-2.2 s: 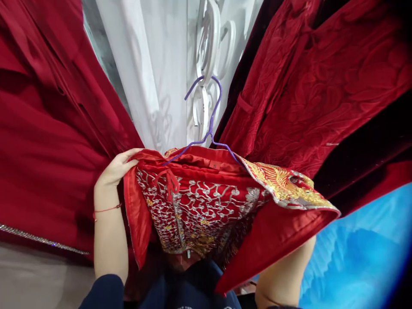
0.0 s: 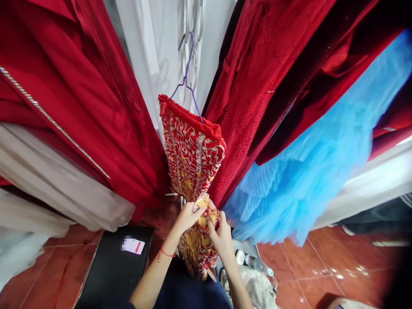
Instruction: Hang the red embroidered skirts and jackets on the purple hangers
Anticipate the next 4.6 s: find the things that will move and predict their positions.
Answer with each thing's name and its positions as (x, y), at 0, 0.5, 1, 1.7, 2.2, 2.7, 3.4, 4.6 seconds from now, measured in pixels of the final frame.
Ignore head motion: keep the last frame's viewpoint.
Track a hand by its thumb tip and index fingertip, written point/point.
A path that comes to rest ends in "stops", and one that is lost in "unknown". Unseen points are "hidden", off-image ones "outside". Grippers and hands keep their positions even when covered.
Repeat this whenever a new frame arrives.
red and gold embroidered jacket: (198, 236) (181, 252) (153, 256) (180, 274) outside outside outside outside
right hand: (207, 217)/(209, 213) (202, 216)/(200, 202) (200, 226)/(209, 230) (189, 269)/(200, 261) (176, 288)/(172, 237) (154, 250)/(154, 234) (74, 297)/(84, 294) outside

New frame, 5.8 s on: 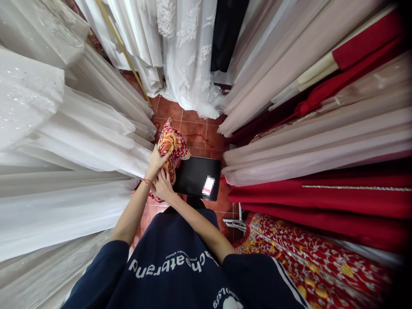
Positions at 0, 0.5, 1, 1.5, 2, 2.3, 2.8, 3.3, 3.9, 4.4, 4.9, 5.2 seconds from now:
red and gold embroidered jacket: (169, 154) (174, 154) (171, 169) (171, 169) hidden hidden hidden hidden hidden hidden hidden hidden
red embroidered skirt: (312, 262) (312, 262) (312, 262) (312, 262) (312, 262) outside hidden hidden hidden hidden hidden hidden
left hand: (169, 153)/(159, 145) (173, 159)/(164, 146) (232, 253)/(227, 247) outside outside unknown
right hand: (152, 185)/(152, 174) (191, 203)/(191, 195) (311, 297)/(307, 290) outside outside outside unknown

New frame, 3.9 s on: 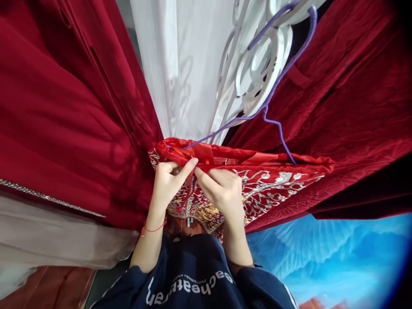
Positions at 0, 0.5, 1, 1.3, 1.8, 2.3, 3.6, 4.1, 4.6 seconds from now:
red embroidered skirt: (225, 185) (228, 188) (237, 182) (238, 186) (237, 185) (235, 187) stops
left hand: (195, 161)/(186, 178) (165, 171)/(167, 173) (183, 175)/(188, 159) (183, 164)/(190, 157) (183, 174)/(192, 167) (181, 175)/(194, 165) (183, 174)/(190, 167) (179, 164)/(184, 160) (191, 171)/(144, 149)
right hand: (201, 173)/(194, 169) (260, 191)/(254, 197) (236, 190)/(231, 191) (198, 174)/(194, 172) (195, 175)/(197, 182) (196, 180)/(193, 183) (190, 193)/(179, 197) unknown

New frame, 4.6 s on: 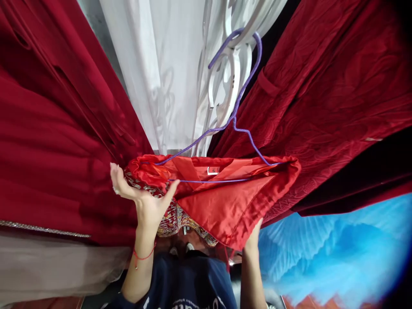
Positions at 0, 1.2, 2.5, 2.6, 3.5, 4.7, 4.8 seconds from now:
red embroidered skirt: (216, 197) (214, 203) (232, 216) (231, 217) (221, 223) (233, 219) (232, 219)

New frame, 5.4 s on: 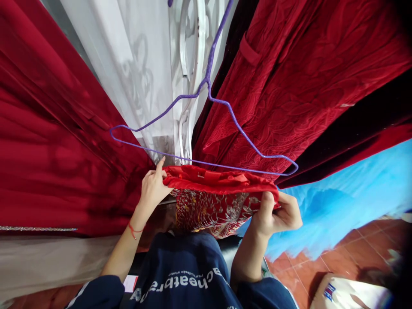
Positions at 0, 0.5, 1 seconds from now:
red embroidered skirt: (216, 199) (220, 202) (197, 195)
left hand: (171, 181)/(168, 160) (173, 185)/(176, 186) (163, 179)/(165, 175)
right hand: (267, 192)/(263, 193) (270, 190)/(268, 192) (229, 191)/(229, 193)

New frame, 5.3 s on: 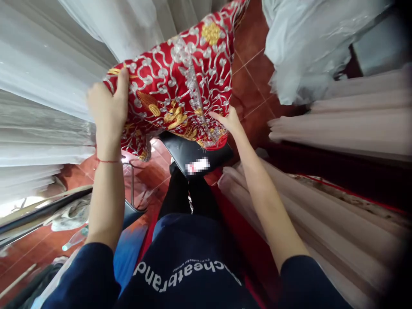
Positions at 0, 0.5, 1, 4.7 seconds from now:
red embroidered skirt: (180, 90) (182, 105) (187, 114) outside
right hand: (209, 116)/(213, 110) (214, 125)/(217, 122) (229, 130)/(238, 129) outside

